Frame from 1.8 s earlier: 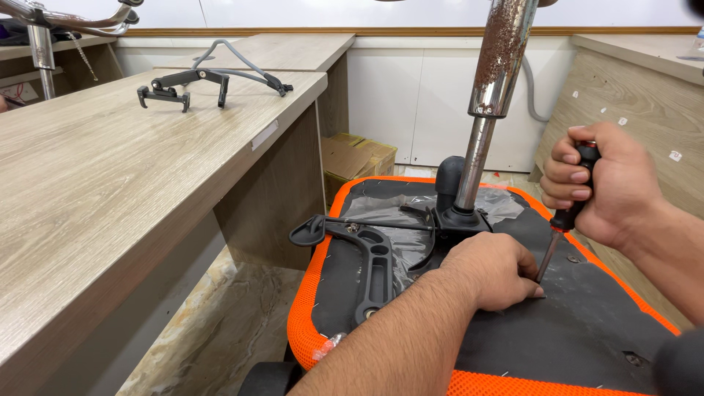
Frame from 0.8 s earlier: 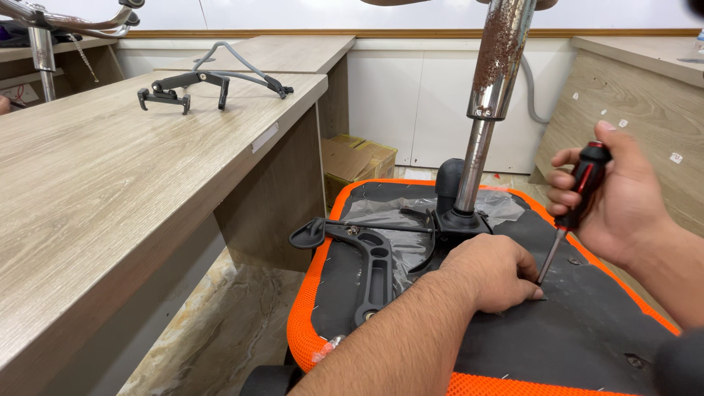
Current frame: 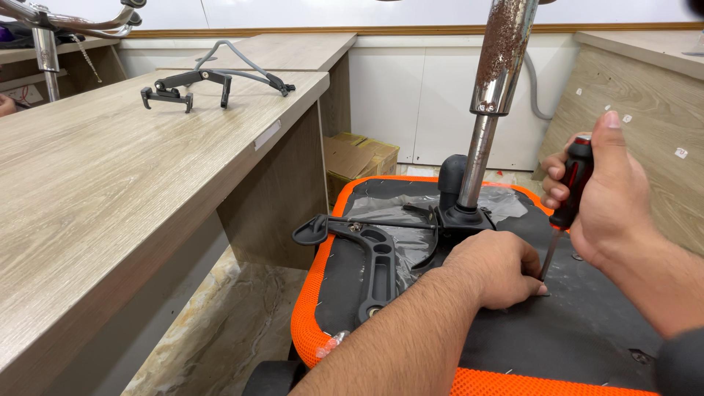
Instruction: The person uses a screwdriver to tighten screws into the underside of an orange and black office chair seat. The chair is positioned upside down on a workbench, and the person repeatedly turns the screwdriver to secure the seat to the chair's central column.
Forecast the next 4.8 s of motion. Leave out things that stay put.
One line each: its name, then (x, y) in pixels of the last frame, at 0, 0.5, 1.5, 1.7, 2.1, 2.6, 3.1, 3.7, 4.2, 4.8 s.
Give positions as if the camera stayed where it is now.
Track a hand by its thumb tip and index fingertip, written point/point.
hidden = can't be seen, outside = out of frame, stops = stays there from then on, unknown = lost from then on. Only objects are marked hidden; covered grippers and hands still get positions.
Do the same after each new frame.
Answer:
left hand: (540, 297)/(530, 283) (549, 283)/(537, 270) (546, 281)/(529, 273) (553, 277)/(544, 266) (554, 274)/(551, 264) (553, 275)/(531, 262) (551, 277)/(543, 266) (548, 280)/(534, 268) (543, 286)/(545, 266) (552, 278)/(546, 264)
right hand: (617, 115)/(574, 149) (587, 147)/(558, 167) (539, 218)/(541, 218) (542, 217)/(544, 219) (542, 218)/(545, 219) (540, 221)/(544, 220) (539, 222)/(541, 221) (540, 221)/(542, 218) (545, 217)/(543, 220) (545, 218)/(540, 222)

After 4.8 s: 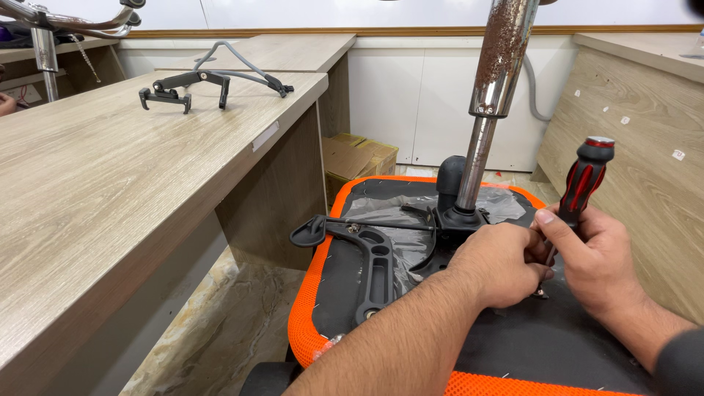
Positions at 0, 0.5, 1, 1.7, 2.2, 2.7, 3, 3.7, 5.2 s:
left hand: (552, 279)/(546, 264) (546, 281)/(544, 266) (557, 277)/(551, 262) (548, 289)/(544, 270) (545, 295)/(539, 271) stops
right hand: (546, 218)/(541, 222) (568, 204)/(555, 200) (571, 202)/(560, 196) (566, 206)/(556, 201) (609, 151)/(570, 158) (629, 122)/(565, 158) (629, 124)/(574, 157) (623, 129)/(565, 159) (626, 130)/(590, 148)

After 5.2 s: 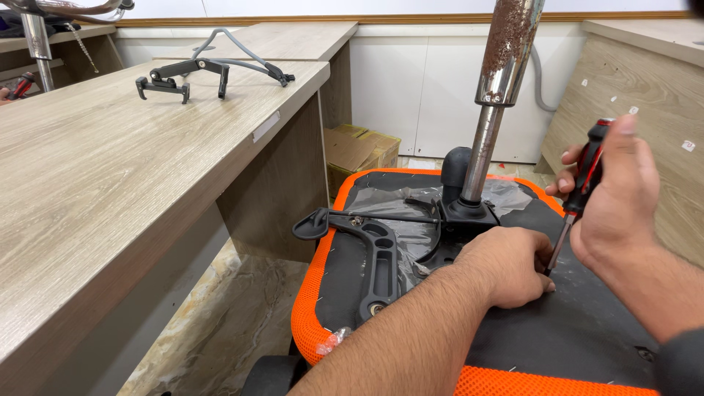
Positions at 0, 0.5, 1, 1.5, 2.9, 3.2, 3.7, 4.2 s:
red and black screwdriver: (579, 195) (579, 195) (575, 192) (559, 191) (568, 189) (572, 190) (564, 188) (558, 189)
left hand: (549, 294)/(546, 268) (548, 292)/(544, 265) (550, 292)/(543, 269) (562, 273)/(548, 264) (560, 259)/(555, 251) (561, 264)/(538, 253) (556, 260)/(545, 255) (558, 270)/(532, 256)
right hand: (637, 120)/(598, 139) (656, 116)/(578, 147) (648, 111)/(578, 142) (587, 148)/(553, 164) (552, 202)/(533, 205) (553, 203)/(540, 201) (555, 197)/(544, 203) (542, 207)/(545, 206)

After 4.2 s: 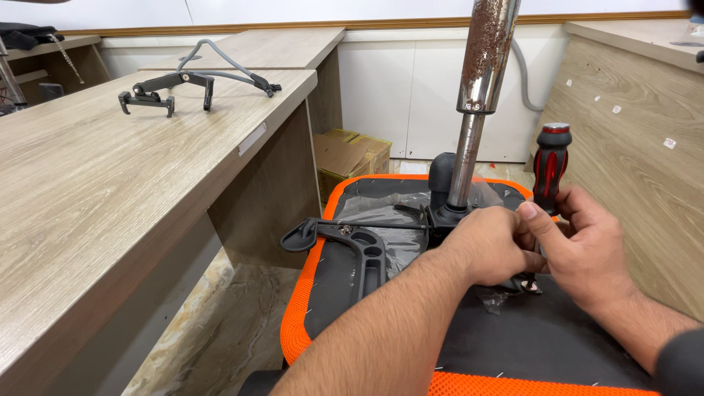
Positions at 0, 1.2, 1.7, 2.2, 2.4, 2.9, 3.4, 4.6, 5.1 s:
red and black screwdriver: (546, 192) (559, 195) (554, 194) (560, 197) (558, 189) (559, 191) (553, 194) (566, 191) (567, 189)
left hand: (548, 273)/(522, 260) (545, 285)/(532, 262) (546, 288)/(542, 269) (545, 288)/(527, 271) (552, 279)/(542, 265) (542, 281)/(523, 271) (544, 282)/(538, 271) (551, 287)/(537, 268) (553, 277)/(538, 260)
right hand: (531, 211)/(534, 209) (573, 137)/(574, 134) (586, 99)/(540, 137) (561, 132)/(547, 159) (539, 173)/(534, 195) (534, 200)/(530, 210) (532, 205)/(530, 216) (549, 198)/(542, 206) (561, 182)/(551, 179)

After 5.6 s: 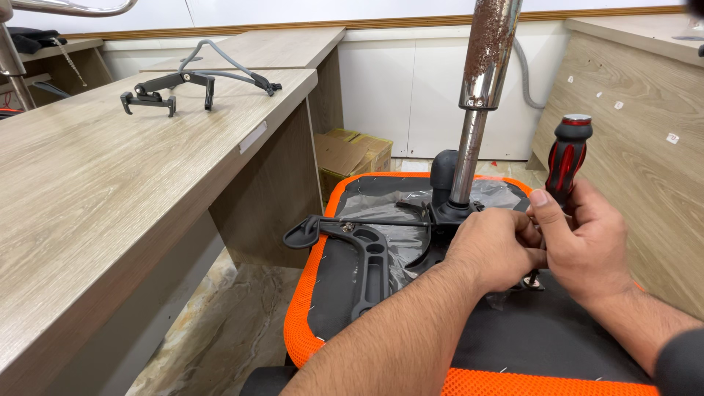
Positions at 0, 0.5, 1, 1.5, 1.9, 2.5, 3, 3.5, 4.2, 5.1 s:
red and black screwdriver: (558, 189) (574, 187) (574, 183) (566, 182) (566, 182) (586, 187) (589, 188) (584, 184) (576, 178) (568, 183)
left hand: (542, 261)/(527, 256) (548, 265)/(538, 253) (549, 277)/(540, 257) (549, 279)/(539, 260) (553, 268)/(538, 260) (552, 273)/(536, 262) (550, 275)/(529, 267) (554, 275)/(525, 266) (550, 272)/(520, 265) (546, 273)/(533, 262)
right hand: (538, 198)/(543, 202) (547, 191)/(559, 184) (569, 181)/(590, 170) (567, 184)/(569, 175) (565, 179)/(566, 172) (566, 188)/(562, 188) (576, 184)/(579, 187) (579, 182)/(563, 186) (578, 180)/(557, 179) (565, 188)/(538, 191)

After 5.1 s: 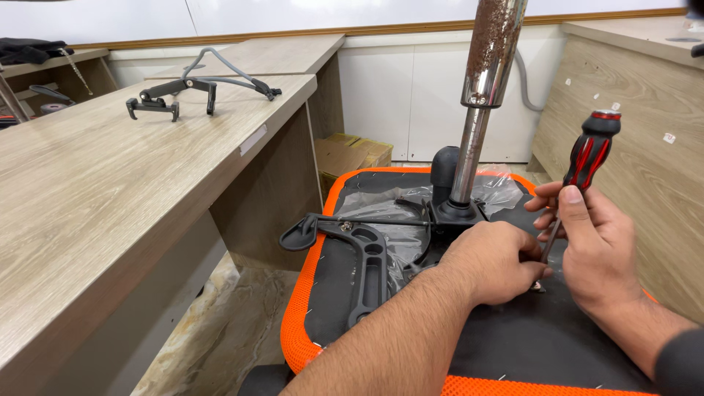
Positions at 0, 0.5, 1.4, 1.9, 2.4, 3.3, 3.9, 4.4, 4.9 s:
red and black screwdriver: (573, 186) (567, 188) (563, 186) (563, 184) (576, 190) (569, 187) (584, 189) (592, 190) (577, 185)
right hand: (570, 191)/(542, 194) (576, 188)/(553, 179) (568, 194)/(550, 195) (552, 201)/(546, 191) (569, 201)/(549, 197) (562, 197)/(550, 193) (572, 200)/(554, 189) (587, 199)/(559, 186) (563, 194)/(555, 192)

